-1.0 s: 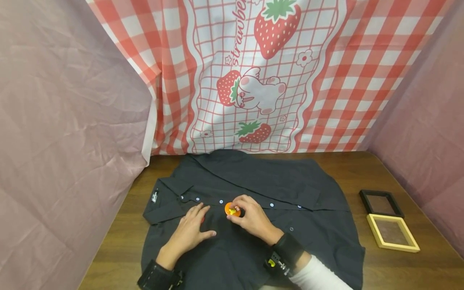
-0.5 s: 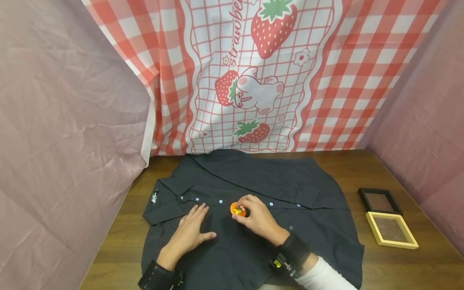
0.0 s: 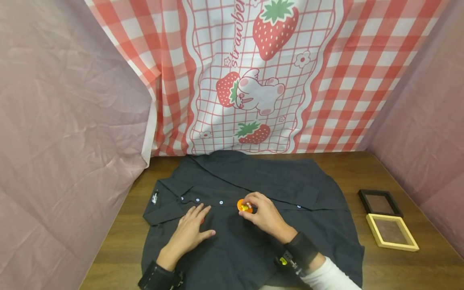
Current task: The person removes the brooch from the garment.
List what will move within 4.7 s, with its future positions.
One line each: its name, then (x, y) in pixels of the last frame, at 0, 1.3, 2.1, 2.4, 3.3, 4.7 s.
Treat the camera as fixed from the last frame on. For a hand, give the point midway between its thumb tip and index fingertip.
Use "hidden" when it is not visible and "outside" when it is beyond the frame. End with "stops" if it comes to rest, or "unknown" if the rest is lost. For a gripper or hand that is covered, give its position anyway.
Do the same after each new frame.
round orange brooch: (245, 207) (255, 205) (262, 204) (264, 204) (272, 201) (288, 195)
right hand: (244, 209) (254, 207) (261, 206) (263, 205) (271, 202) (287, 197)

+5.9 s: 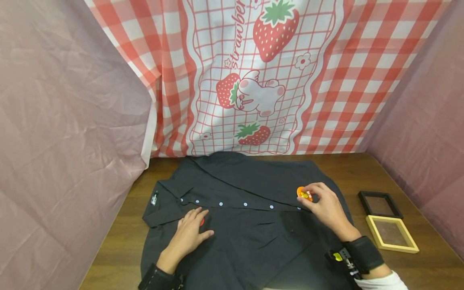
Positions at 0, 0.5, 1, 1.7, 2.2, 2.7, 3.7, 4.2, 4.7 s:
round orange brooch: (304, 194) (312, 192) (320, 191) (331, 189) (341, 190) (350, 189) (363, 189) (368, 188) (373, 190)
right hand: (304, 195) (311, 193) (319, 191) (329, 190) (340, 189) (349, 188) (362, 186) (366, 185) (370, 188)

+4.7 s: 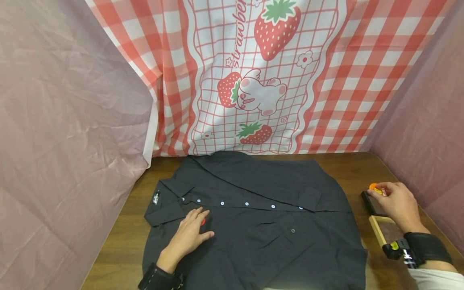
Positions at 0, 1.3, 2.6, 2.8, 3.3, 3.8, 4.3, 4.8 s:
round orange brooch: (377, 190) (380, 197) (379, 200) stops
right hand: (374, 189) (380, 197) (382, 201) (383, 201) (384, 201) (383, 199) (378, 194) (372, 191)

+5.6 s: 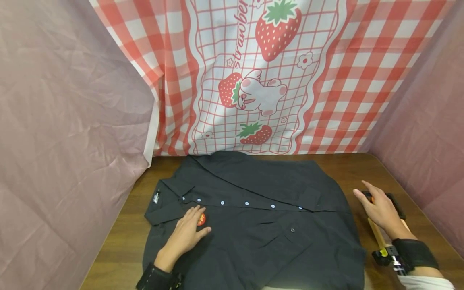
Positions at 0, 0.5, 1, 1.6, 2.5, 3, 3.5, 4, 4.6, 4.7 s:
right hand: (361, 185) (356, 183) (351, 184) (342, 185) (330, 184) (327, 184) (320, 185) (314, 187) (306, 189) (304, 189)

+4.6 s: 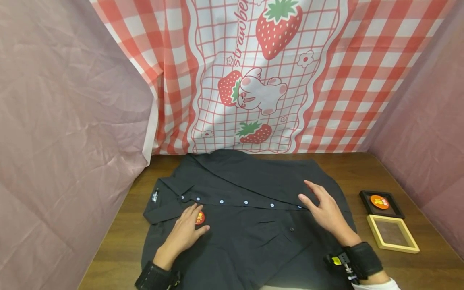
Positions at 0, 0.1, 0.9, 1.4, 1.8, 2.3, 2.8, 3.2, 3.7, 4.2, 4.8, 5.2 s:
right hand: (306, 189) (304, 189) (291, 191) (285, 192) (280, 194) (274, 195) (268, 198) (261, 200) (254, 201) (251, 202) (246, 202) (241, 204)

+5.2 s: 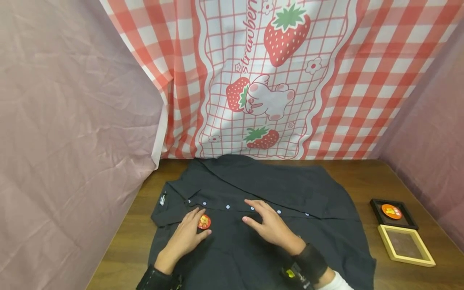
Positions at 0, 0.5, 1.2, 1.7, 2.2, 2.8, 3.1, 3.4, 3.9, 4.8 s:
right hand: (247, 209) (241, 210) (234, 211) (229, 212) (225, 214) (221, 212) (217, 215) (215, 216) (213, 219) (211, 220)

